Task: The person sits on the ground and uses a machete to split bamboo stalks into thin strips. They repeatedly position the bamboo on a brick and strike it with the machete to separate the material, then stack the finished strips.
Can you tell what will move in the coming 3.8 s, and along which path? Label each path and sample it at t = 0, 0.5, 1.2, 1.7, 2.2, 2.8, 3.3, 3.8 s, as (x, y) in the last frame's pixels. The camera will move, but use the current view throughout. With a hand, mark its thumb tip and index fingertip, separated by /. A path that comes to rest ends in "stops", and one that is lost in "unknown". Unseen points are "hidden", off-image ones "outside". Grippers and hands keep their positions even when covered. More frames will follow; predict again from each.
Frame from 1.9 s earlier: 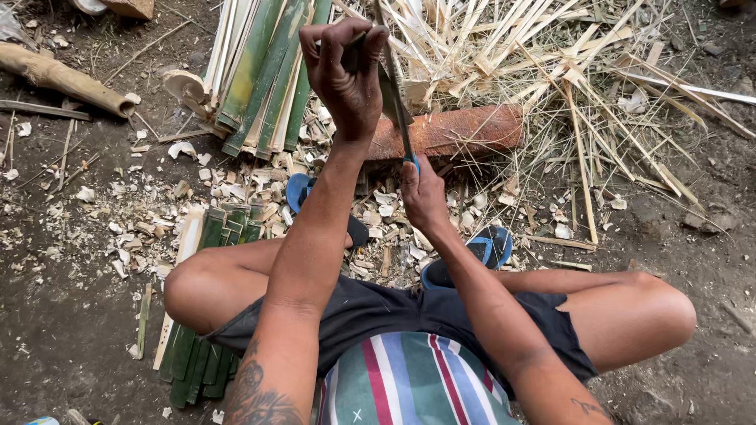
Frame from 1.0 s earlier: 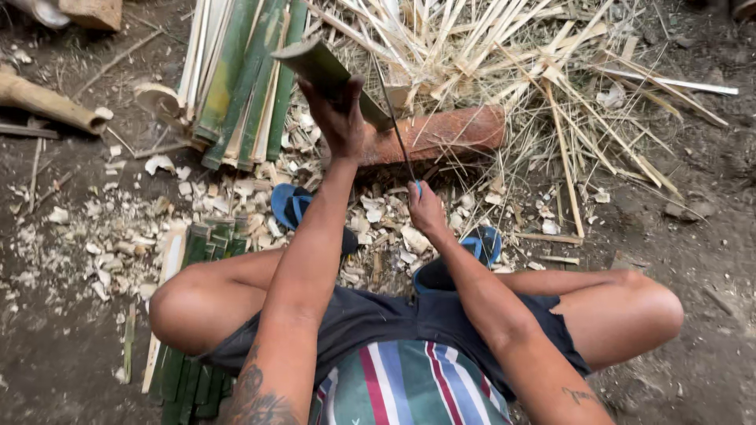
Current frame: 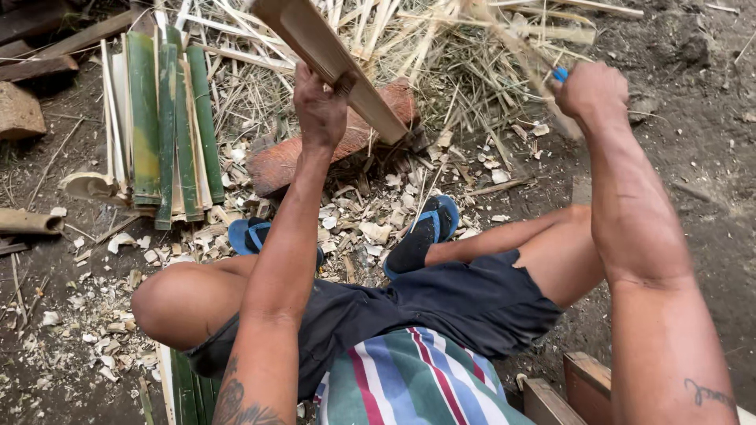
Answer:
machete with blue handle: (529, 50) (410, 161) (461, 134) (349, 72) (255, 114) (267, 118) (255, 117) (300, 119)
green bamboo slat: (331, 61) (322, 30) (242, 27) (222, 73) (138, 116) (120, 130) (116, 131) (102, 135)
left hand: (354, 73)/(345, 66) (325, 43)/(324, 24) (266, 52)/(268, 40) (217, 54)/(216, 35) (139, 90)/(143, 69) (134, 101)/(174, 92) (127, 94)/(148, 76) (201, 86)/(145, 55)
right hand: (547, 93)/(575, 101) (475, 167)/(467, 161) (473, 125)/(472, 121) (376, 134)/(383, 130) (313, 179)/(320, 182) (339, 179)/(345, 188) (318, 179)/(330, 184) (344, 160)/(353, 178)

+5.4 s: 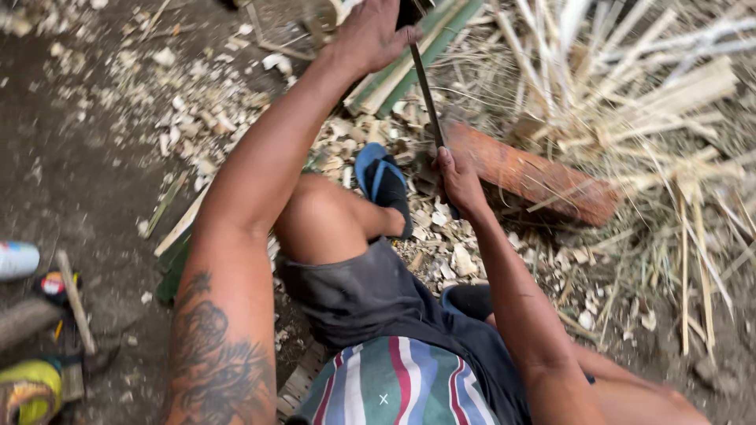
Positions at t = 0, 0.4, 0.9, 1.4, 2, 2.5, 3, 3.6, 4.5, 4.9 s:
machete with blue handle: (426, 94) (359, 144) (361, 119) (407, 80) (515, 57) (664, 115) (715, 161) (725, 176) (726, 174) (702, 159)
green bamboo slat: (408, 14) (210, 203) (222, 202) stops
green bamboo slat with yellow patch: (398, 6) (398, 6) (398, 6) (415, 22) (447, 22) (549, 55) (629, 100) (607, 171) (624, 186) (624, 186)
left hand: (419, 38)/outside (312, 151)/(290, 117) (321, 143)/(306, 111) (359, 85)/(358, 70) (424, 113)/(426, 73) (616, 4)/outside (653, 139)/(690, 53) (613, 214)/(684, 137) (621, 227)/(702, 158) (618, 220)/(689, 157)
right hand: (443, 151)/(436, 168) (390, 184)/(398, 197) (390, 170)/(398, 185) (414, 154)/(420, 165) (471, 167)/(475, 171) (571, 213)/(565, 216) (624, 244)/(646, 229) (652, 266)/(678, 235) (662, 276)/(690, 253) (656, 264)/(686, 256)

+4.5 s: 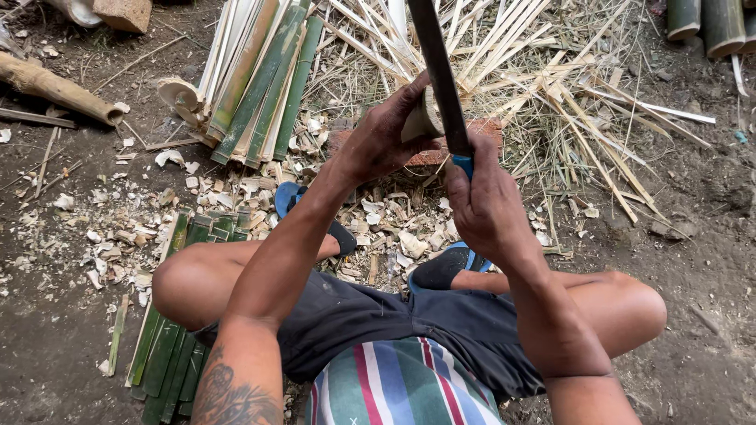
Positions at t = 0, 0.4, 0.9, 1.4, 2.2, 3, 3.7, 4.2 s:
machete with blue handle: (441, 77) (432, 75) (445, 77) (428, 63) (410, 148) (427, 156) (399, 114) (411, 128)
green bamboo slat with yellow patch: (423, 118) (426, 118) (435, 115) (417, 103) (375, 87) (407, 40) (370, 52) (376, 45)
left hand: (440, 148)/(431, 74) (440, 145)/(428, 77) (436, 149)/(419, 79) (369, 3)/(350, 20) (352, 80)/(368, 55) (413, 27)/outside (371, 42)/(385, 43) (378, 27)/(386, 24)
right hand: (455, 166)/(462, 140) (456, 160)/(471, 144) (463, 158)/(480, 144) (446, 135)/(462, 115) (416, 174)/(428, 165) (418, 157)/(428, 151) (411, 163)/(419, 158) (412, 167)/(423, 162)

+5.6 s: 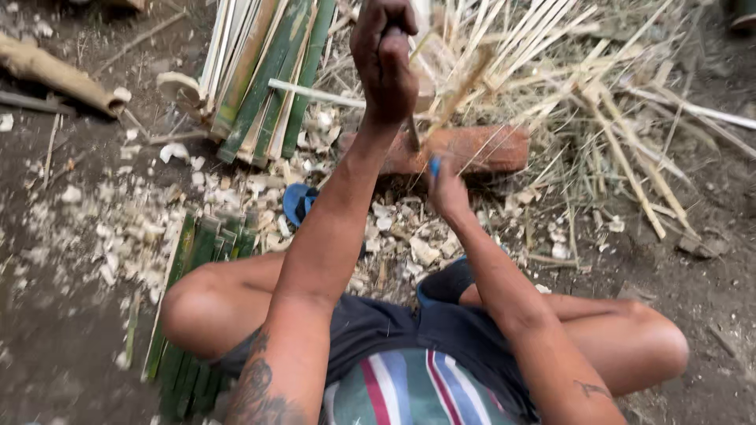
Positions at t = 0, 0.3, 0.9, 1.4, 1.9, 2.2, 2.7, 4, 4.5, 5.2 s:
machete with blue handle: (430, 148) (425, 134) (460, 159) (412, 120) (420, 145) (386, 113) (387, 106) (407, 131) (404, 97) (405, 125)
green bamboo slat with yellow patch: (404, 94) (404, 108) (374, 116) (394, 138) (391, 134) (383, 128) (382, 128) (391, 118) (385, 104) (371, 104)
left hand: (391, 42)/(405, 44) (386, 40)/(400, 41) (353, 59)/(349, 47) (402, 107)/(390, 97) (390, 94)/(386, 93) (370, 83)/(364, 84) (366, 78)/(364, 79) (409, 78)/(391, 63) (400, 59)/(387, 50) (357, 47)/(343, 41)
right hand: (432, 178)/(442, 172) (436, 188)/(445, 184) (459, 199)/(467, 192) (434, 208)/(427, 219) (436, 191)/(437, 206) (419, 204)/(417, 206) (412, 198)/(412, 203) (423, 192)/(423, 204) (415, 177)/(406, 190) (419, 183)/(417, 198)

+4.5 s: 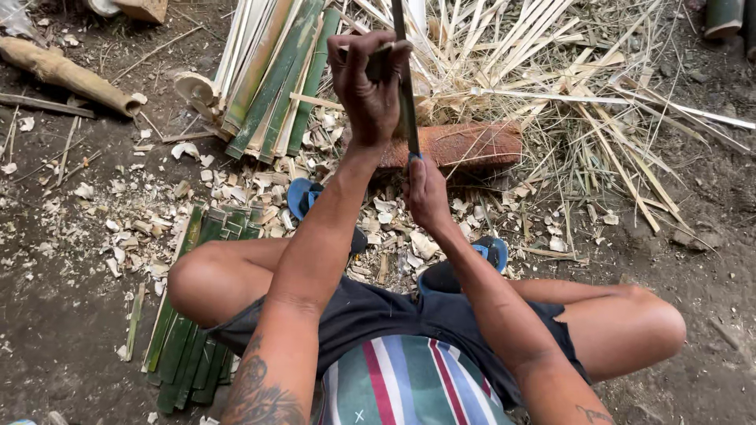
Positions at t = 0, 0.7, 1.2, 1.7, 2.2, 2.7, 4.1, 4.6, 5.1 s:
machete with blue handle: (406, 83) (408, 119) (418, 137) (434, 156) (432, 141) (427, 143) (408, 104) (412, 126) (415, 128)
green bamboo slat with yellow patch: (387, 83) (377, 81) (367, 82) (406, 66) (384, 81) (384, 90) (387, 83) (395, 86) (365, 76)
left hand: (401, 40)/(389, 32) (362, 30)/(350, 25) (365, 64)/(314, 44) (369, 62)/(365, 35) (387, 73)/(386, 77) (334, 42)/(366, 50) (413, 66)/(389, 23) (417, 60)/(377, 16) (362, 42)/(280, 14)
right hand: (417, 157)/(409, 173) (422, 174)/(420, 190) (427, 182)/(426, 200) (440, 187)/(436, 207) (438, 184)/(442, 193) (428, 177)/(430, 187) (429, 178)/(425, 193) (425, 173)/(424, 192) (425, 171)/(426, 190)

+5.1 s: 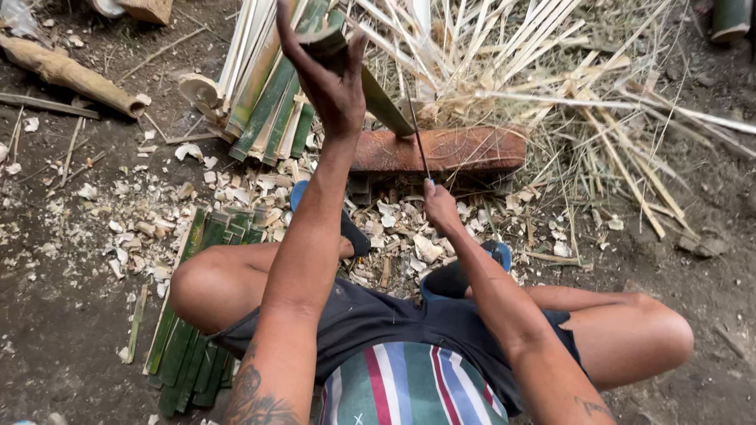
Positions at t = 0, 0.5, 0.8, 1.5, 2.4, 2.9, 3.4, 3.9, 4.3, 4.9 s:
machete with blue handle: (416, 130) (420, 145) (397, 128) (251, 208) (287, 133) (309, 133) (383, 103) (487, 84) (490, 105) (489, 110)
green bamboo slat with yellow patch: (369, 89) (365, 87) (308, 77) (150, 337) (164, 327) stops
brownish-green bamboo piece: (257, 68) (257, 68) (257, 68) (257, 68) (257, 68) (238, 99) (257, 77) (409, 69) (461, 157) (464, 161)
left hand: (364, 44)/(278, 14) (382, 62)/(331, 12) (380, 60)/outside (219, 238)/(185, 206) (275, 142)/(274, 123) (285, 150)/(280, 147) (309, 116)/(297, 101) (440, 102)/(400, 42) (467, 173)/(463, 94) (472, 178)/(472, 106)
right hand: (425, 174)/(425, 193) (433, 184)/(433, 201) (421, 173)/(423, 189) (307, 233)/(322, 237) (326, 202)/(337, 208) (340, 197)/(351, 204) (400, 194)/(407, 202) (475, 197)/(478, 193) (493, 209)/(506, 165) (493, 217)/(500, 181)

